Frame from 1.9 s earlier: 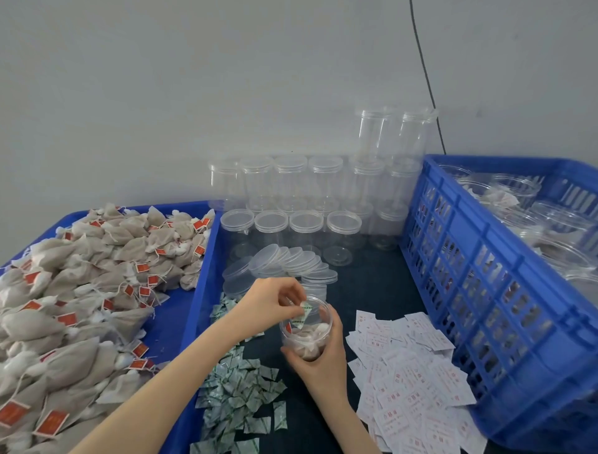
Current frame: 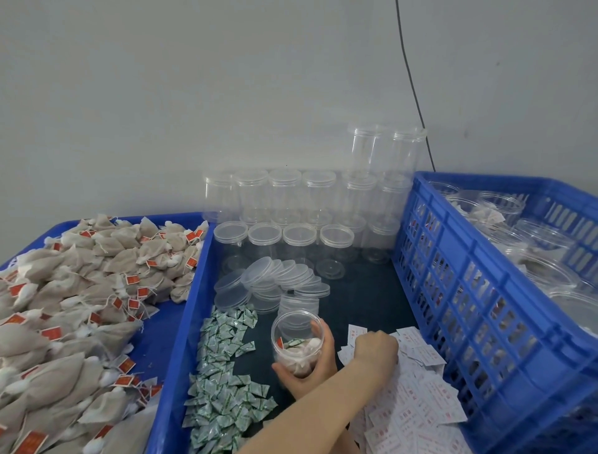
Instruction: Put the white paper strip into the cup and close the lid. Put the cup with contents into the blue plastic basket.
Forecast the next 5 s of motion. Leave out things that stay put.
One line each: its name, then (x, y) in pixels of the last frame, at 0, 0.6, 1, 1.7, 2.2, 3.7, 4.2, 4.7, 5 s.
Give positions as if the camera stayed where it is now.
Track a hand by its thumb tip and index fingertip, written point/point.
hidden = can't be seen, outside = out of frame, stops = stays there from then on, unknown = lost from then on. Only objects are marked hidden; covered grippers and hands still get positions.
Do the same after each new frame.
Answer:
clear plastic cup with tea bags: (298, 345) (297, 346) (304, 349) (303, 347) (304, 346) outside outside outside outside
white paper strip: hidden hidden (329, 303) (295, 346) (301, 341) hidden hidden hidden hidden
right hand: (274, 368)/(310, 321) (274, 368)/(313, 320) (267, 368)/(311, 318) (268, 367)/(313, 318) (266, 366)/(308, 319) outside outside outside (579, 243)/outside

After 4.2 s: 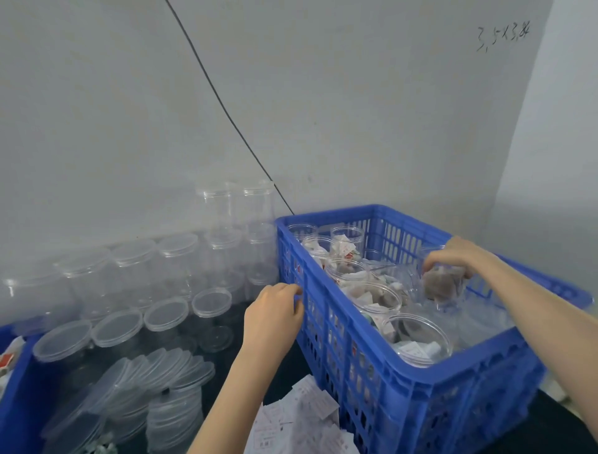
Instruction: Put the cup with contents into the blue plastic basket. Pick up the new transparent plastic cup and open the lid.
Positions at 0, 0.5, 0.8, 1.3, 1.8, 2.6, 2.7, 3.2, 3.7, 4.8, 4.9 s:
clear plastic cup with tea bags: (443, 278) (445, 284) (451, 302) hidden hidden hidden hidden hidden hidden hidden hidden
clear plastic cup: (214, 324) (214, 324) (214, 324) (214, 324) (214, 325) (193, 362) (189, 371) (188, 387) (195, 369) (154, 398) (157, 397)
clear round plastic lid: (212, 302) (212, 302) (212, 302) (212, 302) (214, 302) (182, 326) (179, 331) (175, 339) (183, 330) (137, 385) (138, 385)
left hand: (299, 290)/(301, 281) (283, 294)/(285, 290) (251, 311)/(251, 307) (194, 340)/(195, 336) (151, 355)/(156, 349) (195, 340)/(164, 286) (193, 351)/(175, 294) (188, 350)/(182, 313) (195, 348)/(169, 307) (159, 349)/(119, 333) (164, 356)/(127, 313)
right hand: (423, 276)/(446, 261) (423, 280)/(450, 259) (401, 260)/(420, 234) (223, 290)/(230, 266) (199, 340)/(221, 303) (171, 365)/(187, 313) (160, 373)/(187, 314) (154, 403)/(167, 349) (150, 384)/(188, 331) (119, 439)/(163, 353) (123, 438)/(167, 352)

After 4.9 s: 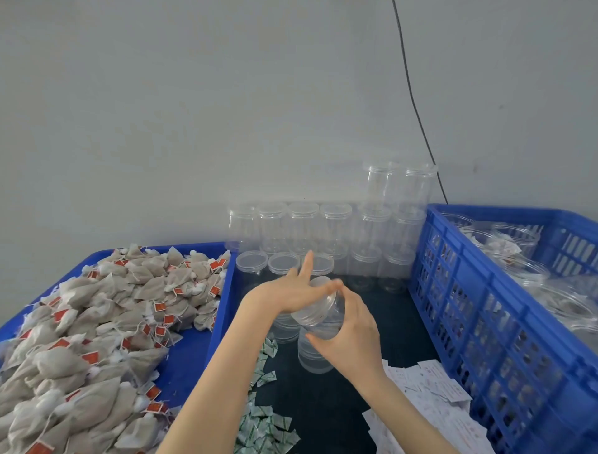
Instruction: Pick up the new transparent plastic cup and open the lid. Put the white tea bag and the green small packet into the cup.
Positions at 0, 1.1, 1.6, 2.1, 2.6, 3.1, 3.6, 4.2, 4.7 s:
clear plastic cup: (321, 317) (320, 330) (316, 333) (316, 336) (317, 335) (326, 341) (333, 347) (310, 357) (267, 366)
clear round plastic lid: (314, 302) (313, 313) (310, 313) (310, 315) (311, 314) (322, 303) (278, 297) (278, 298) (273, 300)
left hand: (343, 285)/(312, 249) (340, 294)/(312, 292) (342, 315)/(322, 285) (335, 327)/(320, 291) (336, 320)/(312, 293) (333, 323)/(335, 277) (287, 287)/(270, 284) (279, 295)/(275, 285) (180, 320)/(177, 313)
right hand: (304, 332)/(336, 286) (301, 347)/(334, 298) (294, 350)/(331, 300) (295, 352)/(329, 304) (294, 350)/(332, 303) (303, 350)/(334, 307) (310, 358)/(339, 313) (287, 371)/(315, 319) (243, 388)/(270, 330)

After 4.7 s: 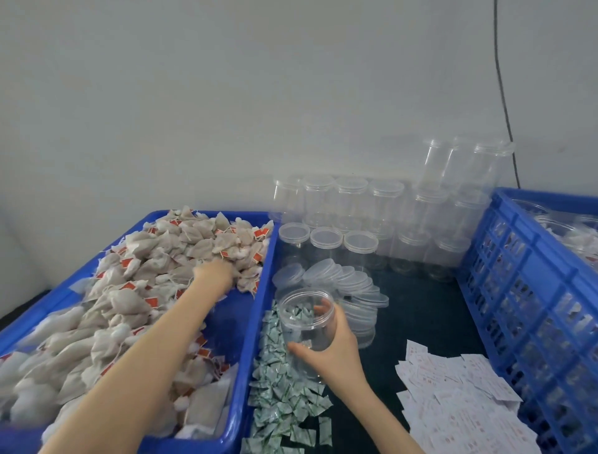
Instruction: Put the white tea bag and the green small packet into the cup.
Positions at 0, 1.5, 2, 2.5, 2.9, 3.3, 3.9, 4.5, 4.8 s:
clear plastic cup: (308, 332) (281, 332) (284, 332) (291, 330) (297, 327) (297, 329) (290, 331) (297, 329) (296, 330)
white tea bag with red tag: hidden (257, 236) (295, 296) (293, 341) (297, 336) (298, 340) (291, 343) hidden hidden
white tea bag with red tag: hidden hidden hidden hidden hidden (233, 322) (283, 258) (298, 343) (298, 344)
left hand: (227, 280)/(224, 274) (250, 232)/(256, 230) (295, 285)/(299, 277) (275, 285)/(277, 292) (228, 386)/(230, 372) (238, 315)/(242, 317) (278, 247)/(288, 241) (233, 348)/(236, 331) (232, 380)/(235, 367)
right hand: (284, 349)/(313, 300) (256, 353)/(285, 300) (261, 346)/(287, 295) (268, 351)/(296, 297) (274, 345)/(304, 293) (273, 350)/(303, 300) (264, 354)/(295, 299) (275, 351)/(304, 299) (273, 352)/(304, 300)

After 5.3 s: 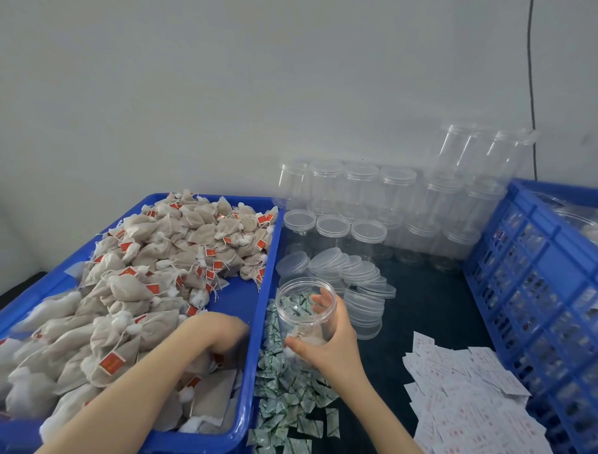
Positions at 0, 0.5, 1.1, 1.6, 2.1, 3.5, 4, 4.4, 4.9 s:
clear plastic cup: (306, 321) (306, 321) (297, 326) (301, 327) (303, 327) (308, 332) (297, 334) (299, 331) (311, 334)
white tea bag with red tag: hidden (243, 339) (245, 258) (303, 277) (300, 321) (303, 326) (291, 325) (293, 322) hidden
white tea bag with red tag: hidden hidden hidden hidden hidden (255, 269) (244, 254) (291, 258) (309, 319)
left hand: (231, 365)/(241, 356) (242, 321)/(239, 322) (229, 239)/(234, 241) (290, 254)/(301, 252) (282, 265)/(291, 266) (252, 280)/(258, 247) (245, 243)/(247, 240) (304, 256)/(312, 243) (309, 312)/(321, 307)
right hand: (281, 345)/(314, 291) (281, 345)/(312, 290) (274, 350)/(304, 291) (275, 348)/(306, 291) (278, 347)/(310, 291) (283, 356)/(312, 298) (271, 360)/(303, 298) (272, 356)/(304, 298) (281, 355)/(314, 295)

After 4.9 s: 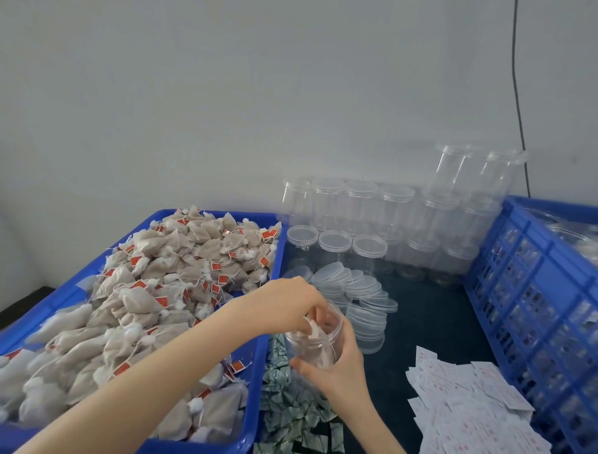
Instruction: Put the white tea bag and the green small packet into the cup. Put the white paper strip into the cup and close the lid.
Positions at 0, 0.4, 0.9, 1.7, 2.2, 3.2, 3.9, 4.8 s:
clear plastic cup: (315, 345) (314, 345) (320, 346) (326, 346) (325, 344) (373, 345) (371, 354) (365, 341)
white tea bag with red tag: (313, 331) (311, 339) (317, 341) (323, 342) (324, 339) hidden hidden hidden
white tea bag with red tag: hidden hidden hidden (266, 251) (319, 246) (375, 332) (371, 345) hidden
left hand: (313, 325)/(324, 319) (257, 293)/(258, 290) (261, 293)/(259, 265) (258, 241)/(260, 233) (317, 241)/(328, 223) (334, 291)/(343, 297) (323, 323)/(323, 325) (430, 345)/(437, 348)
right hand: (286, 366)/(318, 308) (287, 368)/(318, 311) (295, 370)/(325, 314) (300, 368)/(332, 315) (302, 366)/(333, 311) (348, 359)/(384, 314) (344, 370)/(383, 328) (347, 372)/(363, 353)

